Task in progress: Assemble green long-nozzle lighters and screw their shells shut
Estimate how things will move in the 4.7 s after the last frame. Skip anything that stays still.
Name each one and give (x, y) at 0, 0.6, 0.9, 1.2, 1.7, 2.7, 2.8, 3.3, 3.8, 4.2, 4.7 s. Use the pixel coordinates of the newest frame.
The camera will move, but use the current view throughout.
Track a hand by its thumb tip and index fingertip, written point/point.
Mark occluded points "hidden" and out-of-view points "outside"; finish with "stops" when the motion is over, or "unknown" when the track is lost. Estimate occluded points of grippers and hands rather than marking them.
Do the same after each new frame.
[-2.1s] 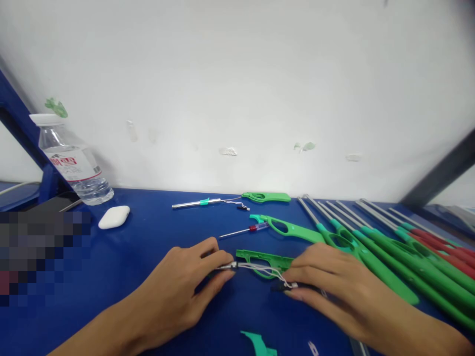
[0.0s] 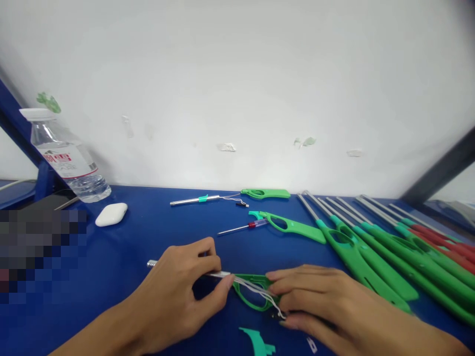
metal nozzle tube with wired igniter: (212, 273) (216, 262) (213, 273) (212, 282) (210, 282) (216, 280) (241, 279) (161, 278) (162, 278) (170, 279) (171, 282)
teal plastic trigger: (258, 342) (258, 342) (258, 342) (258, 342) (258, 342) (258, 342) (258, 342) (254, 302) (253, 296) (258, 298) (260, 300)
left hand: (227, 272)/(216, 289) (222, 262)/(237, 263) (220, 270)/(233, 278) (217, 279)/(231, 287) (218, 279)/(231, 293) (220, 279)/(236, 285) (224, 291)/(243, 297) (234, 290)/(241, 308) (234, 285)/(238, 303) (239, 289)/(242, 305) (238, 289)/(240, 307)
right hand: (284, 325)/(274, 321) (289, 282)/(283, 283) (288, 292)/(285, 299) (288, 297)/(284, 303) (287, 299)/(282, 307) (286, 300)/(288, 310) (287, 300)/(289, 311) (287, 298)/(287, 306) (286, 301)/(285, 306) (282, 305)/(283, 309) (279, 295)/(284, 308)

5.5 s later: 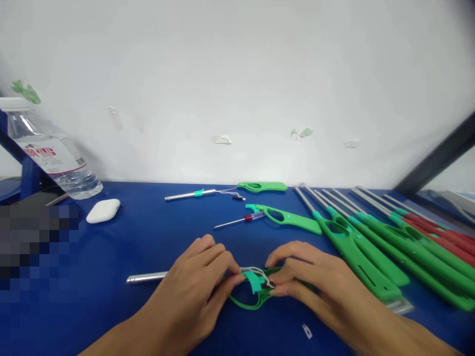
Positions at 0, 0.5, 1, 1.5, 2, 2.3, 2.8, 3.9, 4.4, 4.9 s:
green lighter shell half: (266, 293) (264, 295) (266, 296) (268, 297) (271, 303) (272, 304) (270, 303) (271, 304) (271, 308) (272, 309)
metal nozzle tube with wired igniter: (162, 276) (161, 276) (159, 279) (159, 280) (160, 284) (158, 284) (160, 284) (162, 284) stops
teal plastic trigger: (254, 281) (252, 284) (255, 285) (257, 286) (261, 291) stops
left hand: (232, 271)/(238, 288) (231, 277)/(246, 288) (238, 275)/(244, 286) (242, 275)/(240, 287) (247, 283)/(245, 293) (248, 295)/(246, 293) (243, 284)/(245, 291) (245, 280)/(246, 291) (238, 282)/(248, 295) (239, 282)/(244, 300)
right hand: (273, 284)/(274, 295) (273, 288)/(267, 290) (276, 287)/(268, 291) (275, 285)/(273, 291) (280, 296)/(274, 296) (279, 295)/(276, 298) (280, 302)/(276, 304) stops

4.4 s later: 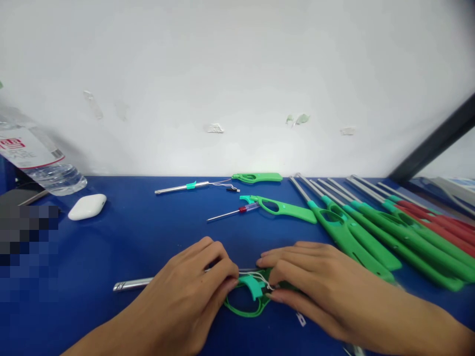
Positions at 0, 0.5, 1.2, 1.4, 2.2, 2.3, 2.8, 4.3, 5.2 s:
green lighter shell half: (264, 300) (265, 300) (266, 302) (268, 302) (269, 299) (269, 299) (267, 298) (271, 275) (268, 279)
metal nozzle tube with wired igniter: (148, 283) (149, 284) (149, 285) (148, 284) (149, 284) (149, 284) (149, 285) (196, 260) (151, 262)
teal plastic trigger: (253, 286) (254, 286) (257, 291) (257, 292) (257, 292) (257, 292) (256, 292) (261, 270) (259, 274)
left hand: (230, 275)/(240, 288) (231, 275)/(236, 293) (217, 278)/(236, 296) (225, 283)/(238, 298) (244, 310)/(249, 297) (244, 310)/(249, 298) (244, 307)/(250, 296) (212, 258)/(233, 260) (224, 262)/(223, 273)
right hand: (274, 294)/(271, 297) (272, 295)/(272, 295) (275, 306)/(278, 298) (275, 307)/(278, 299) (279, 301)/(278, 298) (279, 303)/(279, 299) (277, 296)/(276, 301) (280, 271)/(284, 276) (280, 278)/(284, 282)

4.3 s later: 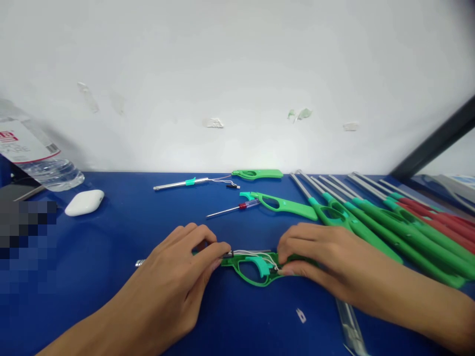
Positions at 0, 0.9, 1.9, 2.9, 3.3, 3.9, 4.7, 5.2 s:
metal nozzle tube with wired igniter: (194, 256) (147, 257) (154, 256) (197, 260) (201, 260) (221, 257) (171, 266) (171, 266)
clear gas tank: (351, 328) (351, 328) (351, 328) (351, 328) (351, 328) (359, 325) (335, 226) (338, 225)
small slotted metal lever: (301, 315) (301, 315) (301, 315) (301, 315) (301, 315) (301, 315) (301, 315) (282, 281)
left hand: (211, 254)/(233, 256) (223, 259)/(223, 269) (219, 256)/(235, 258) (206, 257)/(233, 264) (208, 261)/(233, 267) (214, 260)/(230, 260) (306, 330)/(299, 307) (285, 299)/(281, 298)
right hand: (281, 268)/(284, 273) (280, 274)/(285, 278) (281, 272)/(284, 277) (283, 270)/(283, 275) (280, 271)/(276, 274) (376, 339)/(351, 330) (321, 241)/(320, 236) (310, 234)/(315, 229)

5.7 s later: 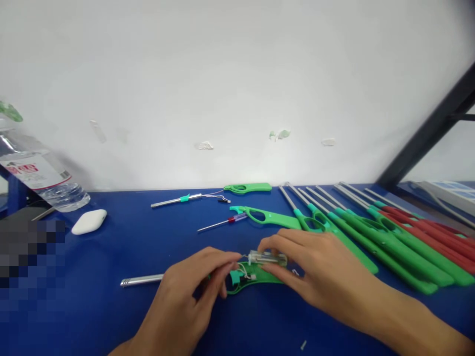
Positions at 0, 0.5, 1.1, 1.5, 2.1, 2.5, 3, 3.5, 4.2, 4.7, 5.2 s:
metal nozzle tube with wired igniter: (158, 278) (158, 278) (158, 278) (158, 278) (158, 278) (158, 278) (158, 278) (158, 278) (139, 284) (152, 289) (150, 291)
clear gas tank: (268, 259) (261, 276) (258, 278) (256, 279) (254, 285) (252, 284) (251, 287) (247, 298) (261, 257) (257, 271) (263, 256)
small slotted metal lever: (240, 259) (238, 265) (242, 273) (242, 277) (240, 282) (241, 279) (243, 283) (242, 294) (253, 248) (245, 267) (246, 255)
left hand: (226, 264)/(243, 261) (237, 259)/(237, 271) (240, 270)/(242, 284) (241, 270)/(236, 287) (239, 272)/(234, 295) (242, 267)/(230, 292) (244, 269)/(233, 298) (245, 278)/(235, 318) (223, 258)/(230, 262) (226, 266)/(234, 275) (219, 260)/(234, 256)
right hand: (265, 266)/(260, 258) (257, 284)/(250, 280) (258, 282)/(248, 277) (259, 281)/(247, 279) (259, 287)/(248, 287) (259, 286)/(250, 287) (258, 288)/(248, 293) (261, 294)/(240, 309) (265, 266)/(250, 259) (258, 277)/(250, 285) (263, 259)/(254, 251)

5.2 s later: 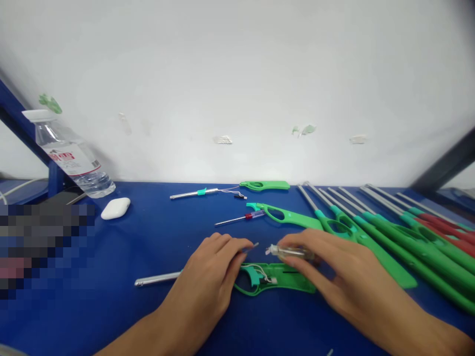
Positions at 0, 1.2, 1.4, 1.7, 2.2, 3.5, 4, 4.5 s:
clear gas tank: (291, 253) (284, 265) (284, 265) (283, 266) (282, 268) (281, 272) (281, 265) (277, 268)
small slotted metal lever: (269, 251) (265, 263) (265, 263) (264, 264) (264, 267) stops
left hand: (239, 253)/(255, 251) (248, 261)/(260, 266) (248, 263)/(265, 265) (249, 265)/(266, 265) (249, 265)/(269, 267) (251, 269)/(277, 275) (250, 266)/(272, 266) (250, 266)/(263, 272)
right hand: (288, 257)/(277, 248) (286, 271)/(271, 263) (285, 271)/(271, 264) (286, 272)/(271, 263) (287, 273)/(271, 265) (288, 277)/(271, 269) (285, 267)/(271, 263) (290, 271)/(277, 278)

